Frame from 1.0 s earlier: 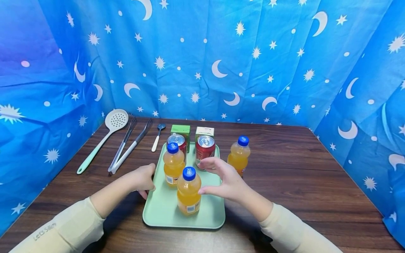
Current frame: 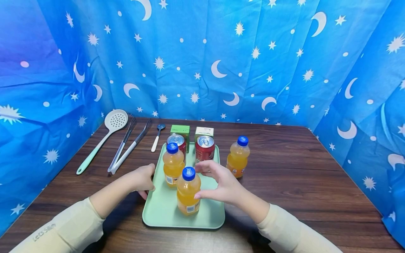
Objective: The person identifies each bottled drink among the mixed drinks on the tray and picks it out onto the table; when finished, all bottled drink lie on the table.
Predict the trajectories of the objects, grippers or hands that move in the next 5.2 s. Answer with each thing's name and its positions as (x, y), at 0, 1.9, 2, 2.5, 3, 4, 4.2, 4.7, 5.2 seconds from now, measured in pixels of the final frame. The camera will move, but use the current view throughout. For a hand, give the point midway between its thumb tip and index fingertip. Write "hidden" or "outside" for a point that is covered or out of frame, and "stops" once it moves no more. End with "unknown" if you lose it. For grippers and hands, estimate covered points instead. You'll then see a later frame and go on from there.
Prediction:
right hand: (199, 179) (192, 183) (191, 184) (190, 185) (190, 184) (190, 184) (191, 183) (192, 182) (194, 181)

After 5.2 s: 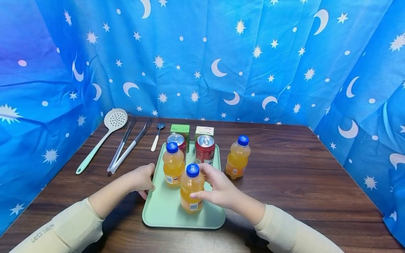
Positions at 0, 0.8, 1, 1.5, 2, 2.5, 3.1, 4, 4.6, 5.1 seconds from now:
orange soda bottle with blue cap: (192, 188) (197, 187) (198, 186) (200, 185) (204, 186) (206, 185) (209, 185) (213, 185) (215, 184) (218, 185)
right hand: (194, 181) (198, 179) (199, 178) (202, 177) (205, 176) (207, 177) (210, 177) (214, 178) (217, 176) (220, 176)

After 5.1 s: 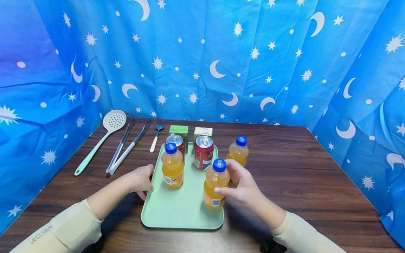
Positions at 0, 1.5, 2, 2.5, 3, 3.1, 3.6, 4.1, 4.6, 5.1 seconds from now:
orange soda bottle with blue cap: (216, 185) (224, 185) (226, 185) (228, 184) (231, 185) (231, 185) (234, 184) (236, 185) stops
right hand: (218, 176) (227, 176) (229, 176) (231, 176) (234, 176) (234, 176) (237, 176) (239, 176) (241, 177) (243, 176)

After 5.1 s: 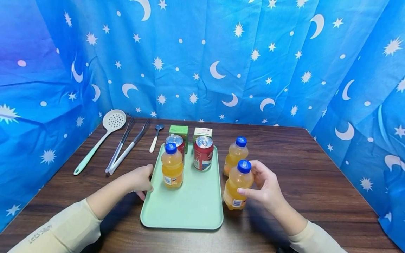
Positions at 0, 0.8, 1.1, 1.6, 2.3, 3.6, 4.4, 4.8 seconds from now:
orange soda bottle with blue cap: (239, 185) (244, 184) (245, 183) (247, 182) (250, 179) (256, 175) (259, 172) (260, 171)
right hand: (243, 177) (248, 176) (249, 175) (252, 174) (254, 171) (260, 166) (264, 164) (265, 162)

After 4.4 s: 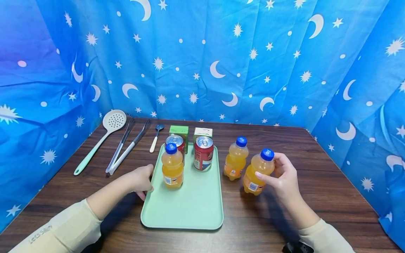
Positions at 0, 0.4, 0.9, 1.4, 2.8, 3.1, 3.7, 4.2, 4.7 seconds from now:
orange soda bottle with blue cap: (259, 172) (260, 171) (263, 168) (263, 166) (266, 162) stops
right hand: (264, 164) (265, 162) (267, 159) (268, 156) (273, 153) stops

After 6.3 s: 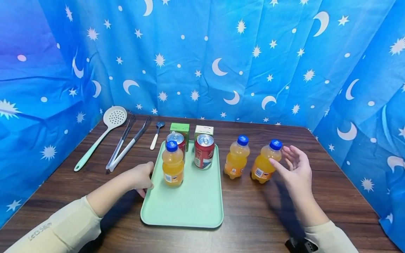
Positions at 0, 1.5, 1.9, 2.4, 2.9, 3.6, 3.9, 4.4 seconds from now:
right hand: (283, 152) (276, 158) (270, 159) (263, 160) (256, 161) (252, 162) (249, 162) (247, 161)

